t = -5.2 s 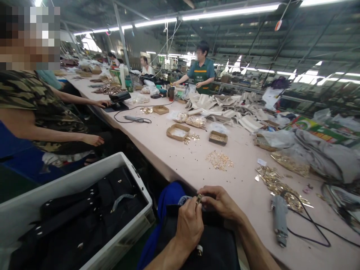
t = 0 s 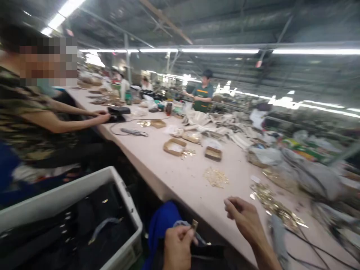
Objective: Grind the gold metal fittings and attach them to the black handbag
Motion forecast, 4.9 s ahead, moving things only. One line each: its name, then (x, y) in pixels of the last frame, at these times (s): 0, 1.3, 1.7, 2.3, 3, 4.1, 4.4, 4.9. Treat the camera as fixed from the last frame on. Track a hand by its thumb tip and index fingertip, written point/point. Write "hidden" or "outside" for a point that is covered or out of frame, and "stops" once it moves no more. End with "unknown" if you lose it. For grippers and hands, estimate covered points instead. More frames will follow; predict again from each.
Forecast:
grey corded rotary tool: (278, 240) (282, 228) (294, 239) (269, 212) (266, 212) (242, 218) (238, 219) (241, 220)
black handbag: hidden (210, 268) outside (215, 262) (214, 259) outside outside outside

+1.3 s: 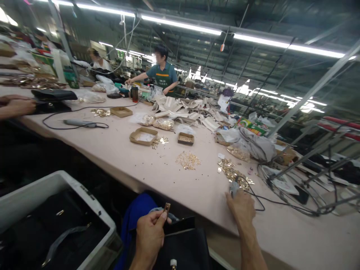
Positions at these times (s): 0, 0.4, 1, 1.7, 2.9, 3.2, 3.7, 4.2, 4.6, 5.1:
grey corded rotary tool: (235, 191) (242, 196) (226, 181) (224, 181) (204, 194) (200, 196) (202, 197) (204, 200) stops
black handbag: (177, 249) (177, 253) (182, 241) (181, 239) (178, 259) (175, 262) (175, 265) (175, 267) stops
right hand: (228, 191)/(237, 192) (236, 192)/(238, 191) (226, 174)/(228, 175) (226, 175)/(228, 176) (206, 184)/(208, 184) (202, 185)/(206, 186) (203, 186)/(206, 187) (204, 189)/(207, 188) stops

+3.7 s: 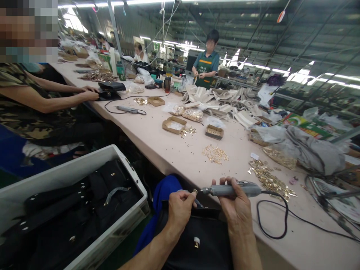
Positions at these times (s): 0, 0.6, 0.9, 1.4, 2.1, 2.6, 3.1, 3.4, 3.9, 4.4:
gold metal fitting: (195, 192) (195, 193) (195, 193) (195, 193) (195, 193) (195, 194) (195, 194) (195, 194) (196, 198) (198, 199)
black handbag: (198, 238) (198, 240) (198, 241) (199, 241) (199, 240) (198, 240) (198, 240) (198, 241) (198, 242) (197, 246)
left hand: (194, 192)/(196, 204) (195, 192)/(196, 205) (196, 192)/(196, 206) (196, 192)/(196, 205) (196, 193)/(196, 206) (196, 193)/(196, 207) (195, 194)/(196, 207) (194, 194)/(196, 207) (196, 197)/(197, 209) (198, 199)/(198, 210)

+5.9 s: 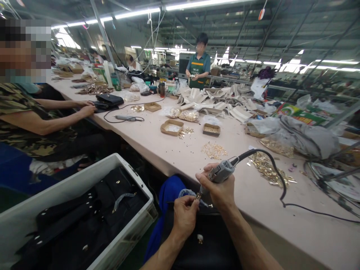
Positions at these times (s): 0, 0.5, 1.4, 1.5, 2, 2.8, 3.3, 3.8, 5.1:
grey corded rotary tool: (217, 175) (223, 175) (219, 177) (226, 176) (250, 166) (250, 155) (245, 157) (238, 157) (234, 157)
gold metal fitting: (197, 197) (197, 196) (195, 197) (195, 196) (203, 185) (212, 176) stops
black handbag: (201, 238) (203, 238) (199, 241) (199, 240) (207, 224) (215, 208) stops
left hand: (199, 199)/(200, 205) (197, 202)/(198, 196) (195, 202)/(195, 194) (195, 201)/(195, 193) (202, 189)/(203, 184) (211, 178)/(212, 178) (210, 177)/(212, 179) stops
right hand: (199, 174)/(207, 170) (205, 170)/(212, 168) (202, 172)/(210, 170) (209, 168)/(217, 167) (235, 156)/(243, 158) (239, 148)/(245, 150) (235, 150)/(240, 152) (228, 151)/(233, 152) (225, 151)/(230, 152)

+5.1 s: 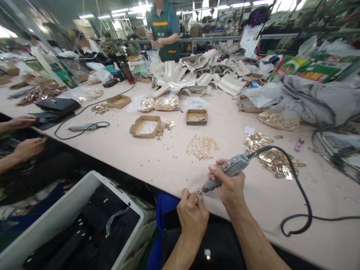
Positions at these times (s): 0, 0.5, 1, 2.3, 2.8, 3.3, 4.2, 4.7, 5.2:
grey corded rotary tool: (226, 173) (227, 171) (241, 170) (240, 175) (238, 176) (238, 181) (235, 182) stops
gold metal fitting: (199, 194) (201, 193) hidden (201, 194) (199, 194) (198, 196) (196, 196) (196, 197) (193, 198)
black handbag: (208, 247) (208, 247) (209, 247) (210, 248) (210, 250) (210, 252) (205, 254) (203, 254) (201, 258)
left hand: (196, 196)/(201, 202) (197, 197)/(203, 193) (197, 199)/(202, 192) (199, 198)/(199, 191) (198, 201)/(201, 194) (196, 202)/(202, 203) (194, 204)/(200, 200) (193, 208)/(199, 200) (192, 209)/(198, 202)
right hand: (211, 166)/(219, 162) (213, 164)/(220, 162) (229, 159)/(235, 161) (232, 164)/(240, 168) (231, 169)/(239, 171) (237, 181)/(248, 191) (204, 199)/(198, 198) (202, 194)/(200, 198) (197, 195)/(196, 201)

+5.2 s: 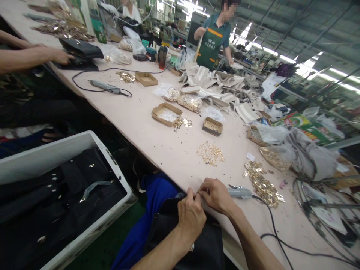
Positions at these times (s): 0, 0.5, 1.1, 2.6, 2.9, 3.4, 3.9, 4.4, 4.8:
grey corded rotary tool: (236, 193) (236, 193) (236, 193) (235, 194) (238, 199) (246, 212) (252, 220) (255, 225) (255, 223)
black handbag: (196, 243) (196, 242) (195, 245) (200, 253) (202, 253) stops
left hand: (195, 201)/(201, 197) (196, 198)/(199, 204) (199, 199)/(201, 205) (202, 201)/(200, 205) (204, 201)/(201, 206) (198, 202)/(200, 203) stops
right hand: (204, 191)/(200, 196) (220, 190)/(219, 196) (205, 192)/(204, 196) (240, 188)/(254, 199) unknown

